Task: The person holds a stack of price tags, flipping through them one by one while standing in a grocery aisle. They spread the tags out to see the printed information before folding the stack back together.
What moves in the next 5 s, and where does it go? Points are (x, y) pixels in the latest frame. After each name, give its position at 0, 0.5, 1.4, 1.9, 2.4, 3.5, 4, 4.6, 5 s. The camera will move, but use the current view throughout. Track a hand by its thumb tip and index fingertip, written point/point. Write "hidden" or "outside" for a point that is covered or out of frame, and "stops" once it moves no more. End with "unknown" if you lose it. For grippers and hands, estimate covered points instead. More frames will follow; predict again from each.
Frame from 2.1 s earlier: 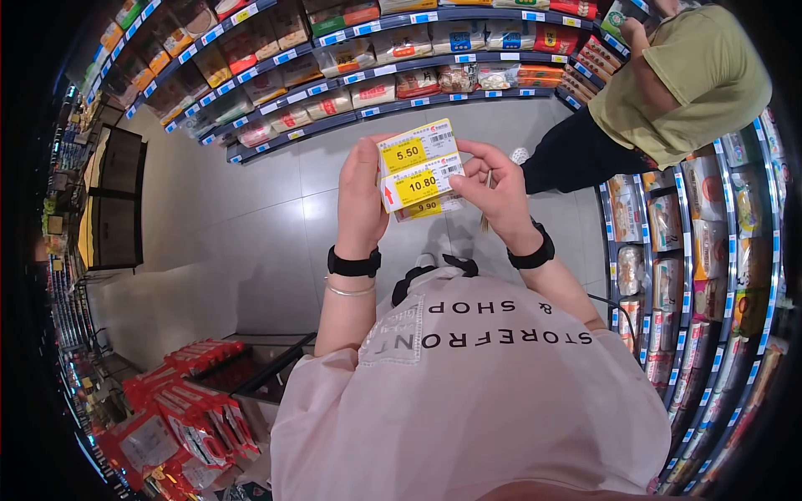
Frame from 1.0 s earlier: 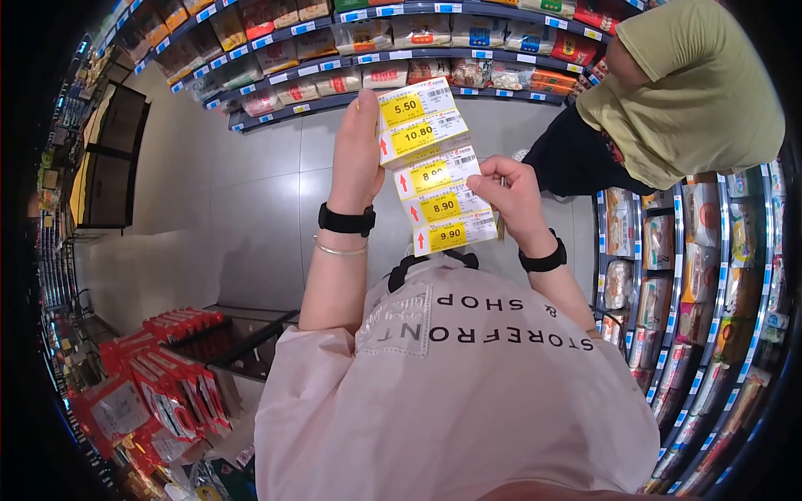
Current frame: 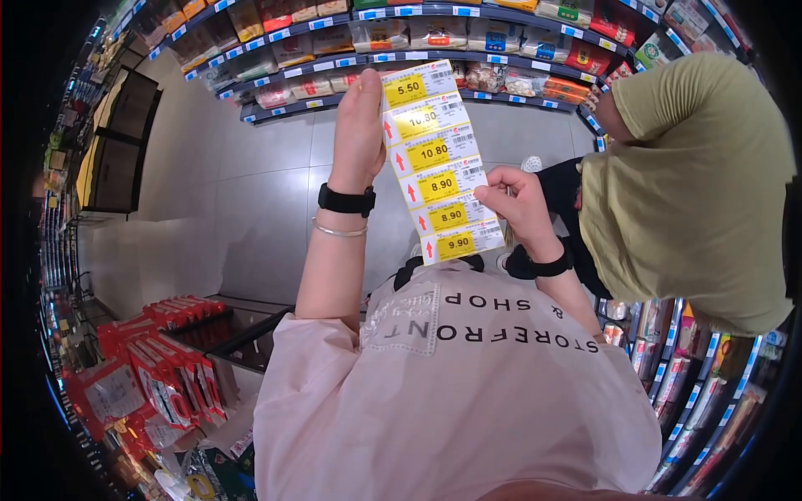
folded strip of yellow and white price tags: (437, 164) (432, 159) (429, 152) (407, 141) (412, 133) (405, 88) (409, 67) (490, 65) (541, 81)
left hand: (369, 73)/(396, 79) (369, 73)/(395, 80) (349, 63)/(375, 68) (326, 62)/(354, 68) (327, 55)/(353, 60) (347, 44)/(369, 46) (364, 45)/(380, 46) (455, 29)/(466, 38) (518, 41)/(524, 49)
right hand: (477, 193)/(475, 193) (471, 187)/(470, 187) (451, 164)/(450, 165) (453, 164)/(452, 164) (456, 155)/(454, 155) (452, 99)/(452, 97) (437, 76)/(444, 65) (507, 68)/(510, 79) (557, 80)/(555, 90)

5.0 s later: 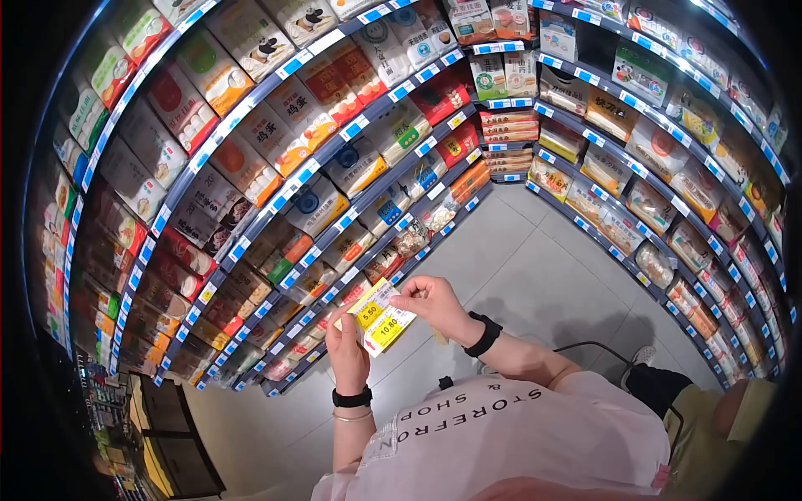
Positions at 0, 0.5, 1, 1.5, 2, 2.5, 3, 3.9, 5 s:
folded strip of yellow and white price tags: (382, 317) (416, 295) (416, 247) (379, 196) (395, 158) (401, 147) (390, 147) (386, 147) (411, 147)
left hand: (341, 316)/(354, 306) (379, 290)/(389, 276) (386, 237)/(399, 228) (354, 190)/(366, 184) (364, 153)/(379, 150) (368, 137)/(388, 135) (356, 139)/(379, 135) (358, 137)/(375, 134) (412, 154)/(409, 139)
right hand: (391, 302)/(401, 304) (428, 281)/(425, 276) (427, 236)/(434, 232) (390, 186)/(394, 183) (398, 145)/(402, 146) (408, 134)/(412, 136) (399, 133)/(403, 134) (394, 133)/(398, 134) (416, 114)/(413, 124)

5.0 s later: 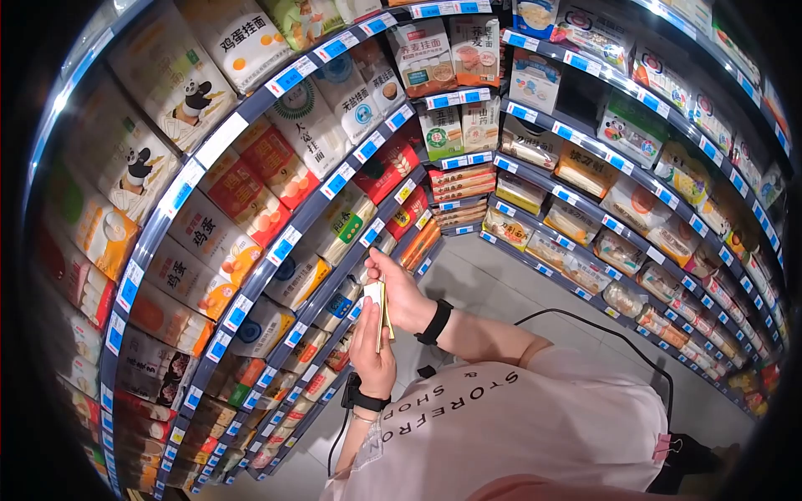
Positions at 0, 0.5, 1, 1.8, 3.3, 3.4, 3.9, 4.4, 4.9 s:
folded strip of yellow and white price tags: (378, 311) (393, 309) (379, 320) (340, 339) (323, 339) (323, 340) (323, 338) (335, 335) (328, 317)
left hand: (383, 327)/(375, 304) (393, 352)/(394, 334) (380, 350)/(384, 333) (313, 332)/(321, 316) (299, 326)/(295, 300) (298, 327)/(295, 305) (289, 323)/(271, 293) (302, 318)/(307, 298) (285, 299)/(300, 283)
right hand: (376, 248)/(373, 264) (413, 199)/(409, 219) (374, 241)/(375, 255) (339, 317)/(329, 284) (319, 317)/(304, 293) (317, 320)/(303, 298) (315, 318)/(302, 296) (326, 312)/(314, 294) (337, 310)/(314, 268)

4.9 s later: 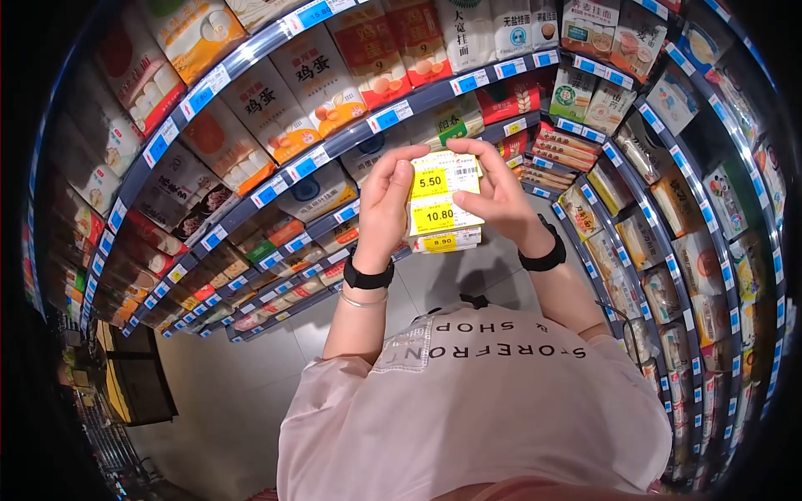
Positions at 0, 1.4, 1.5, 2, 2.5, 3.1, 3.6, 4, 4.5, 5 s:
folded strip of yellow and white price tags: (444, 200) (438, 219) (439, 219) (443, 217) (442, 212) (435, 214) (430, 214) (425, 215) (413, 212) (445, 240)
left hand: (407, 161)/(427, 152) (350, 188)/(422, 170) (352, 188)/(422, 170) (386, 178)/(424, 173) (402, 173)/(414, 172) (385, 170)/(408, 171) (379, 171)/(389, 154) (398, 180)/(405, 150) (381, 184)/(391, 173) (400, 194)/(408, 179)
right hand: (460, 198)/(451, 145) (459, 209)/(447, 161) (459, 209)/(447, 162) (458, 210)/(446, 158) (449, 203)/(440, 165) stops

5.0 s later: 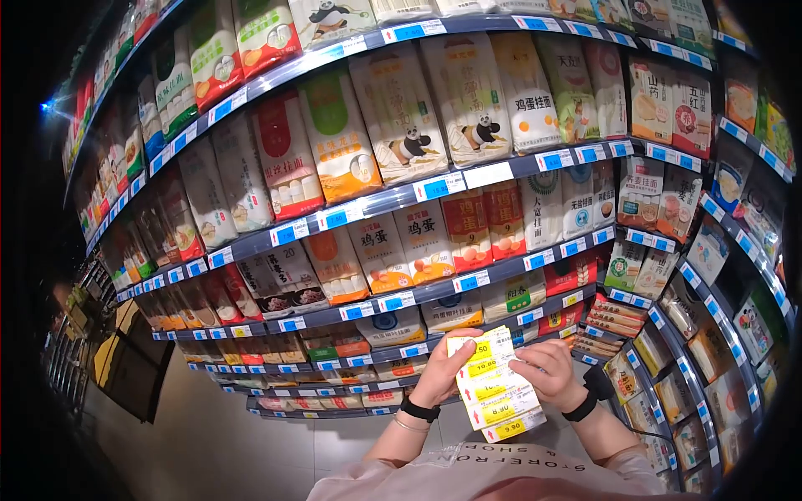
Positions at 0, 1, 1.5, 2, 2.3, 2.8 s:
folded strip of yellow and white price tags: (496, 382) (503, 383) (494, 378) (415, 410) (326, 498) outside
left hand: (472, 343)/(479, 334) (464, 352)/(487, 351) (457, 342)/(482, 343) (366, 402)/(391, 387) (290, 494)/(287, 482) outside
right hand: (523, 374)/(513, 364) (509, 370)/(520, 347) (515, 354)/(514, 345) (426, 383)/(421, 378) (335, 471)/(310, 474) outside

